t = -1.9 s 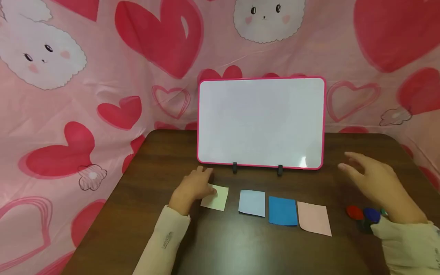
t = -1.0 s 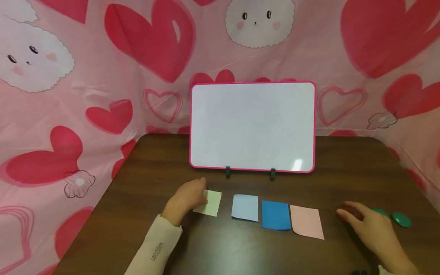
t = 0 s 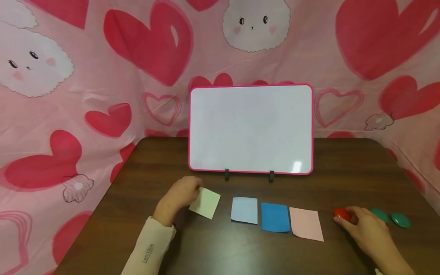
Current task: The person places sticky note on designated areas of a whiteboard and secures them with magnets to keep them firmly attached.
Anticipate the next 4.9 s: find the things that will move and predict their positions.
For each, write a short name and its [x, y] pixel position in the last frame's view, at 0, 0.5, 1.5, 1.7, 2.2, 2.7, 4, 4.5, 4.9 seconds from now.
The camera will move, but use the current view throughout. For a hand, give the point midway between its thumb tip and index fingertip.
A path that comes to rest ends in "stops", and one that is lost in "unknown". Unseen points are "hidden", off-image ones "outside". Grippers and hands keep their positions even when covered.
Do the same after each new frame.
light green sticky note: [206, 202] [208, 200] [211, 192] [210, 192] [211, 189] [212, 187] [209, 179] [208, 174] [205, 172]
left hand: [199, 191] [201, 187] [205, 181] [205, 181] [205, 179] [204, 177] [199, 169] [198, 164] [195, 161]

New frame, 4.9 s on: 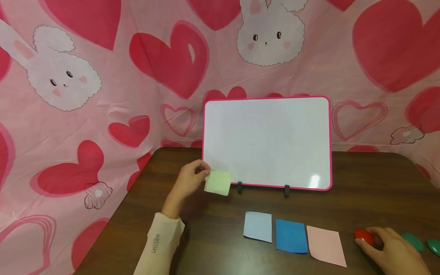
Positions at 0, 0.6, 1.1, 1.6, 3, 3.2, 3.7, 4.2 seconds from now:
light green sticky note: [218, 183] [218, 178] [218, 174] [219, 170] [219, 160] [221, 158] [219, 151] [218, 145]
left hand: [208, 172] [208, 168] [207, 164] [208, 160] [208, 151] [209, 149] [206, 143] [205, 137]

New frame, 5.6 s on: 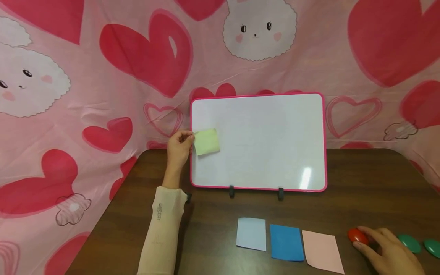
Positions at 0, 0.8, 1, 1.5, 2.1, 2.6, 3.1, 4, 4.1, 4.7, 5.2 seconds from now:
red round magnet: [358, 236] [358, 236] [358, 236] [358, 237] [357, 237] [358, 237] [358, 238] [358, 237] [358, 237] [360, 229] [357, 221]
left hand: [192, 135] [192, 131] [192, 130] [194, 129] [196, 130] [198, 135] [199, 135] [201, 135] [201, 135] stops
right hand: [358, 237] [358, 238] [358, 238] [358, 237] [358, 237] [358, 238] [359, 239] [359, 239] [360, 239] [362, 230] [357, 223]

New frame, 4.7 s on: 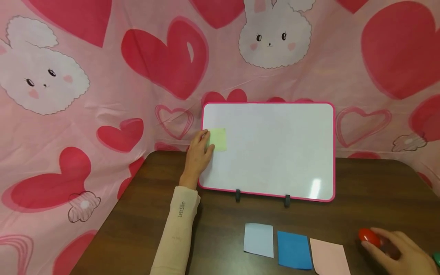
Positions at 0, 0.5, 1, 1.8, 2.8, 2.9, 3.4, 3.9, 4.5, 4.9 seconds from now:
red round magnet: [369, 238] [367, 230] [355, 213] [324, 180] [276, 150] [269, 147] [239, 135] [230, 130] [217, 130] [217, 129]
right hand: [372, 239] [367, 232] [356, 217] [326, 184] [275, 153] [268, 149] [237, 137] [227, 132] [216, 130] [215, 130]

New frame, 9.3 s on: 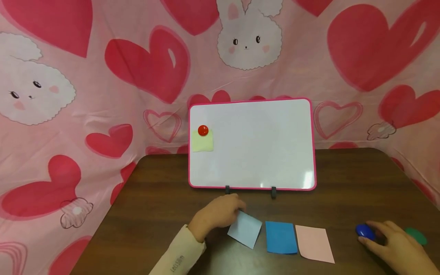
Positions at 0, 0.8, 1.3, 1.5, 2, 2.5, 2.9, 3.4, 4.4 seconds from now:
light blue sticky note: [245, 229] [247, 218] [246, 209] [248, 206] [248, 198] [247, 189] [246, 188] [245, 185] [237, 174]
left hand: [241, 215] [241, 204] [241, 197] [241, 194] [241, 189] [241, 183] [240, 181] [238, 180] [228, 168]

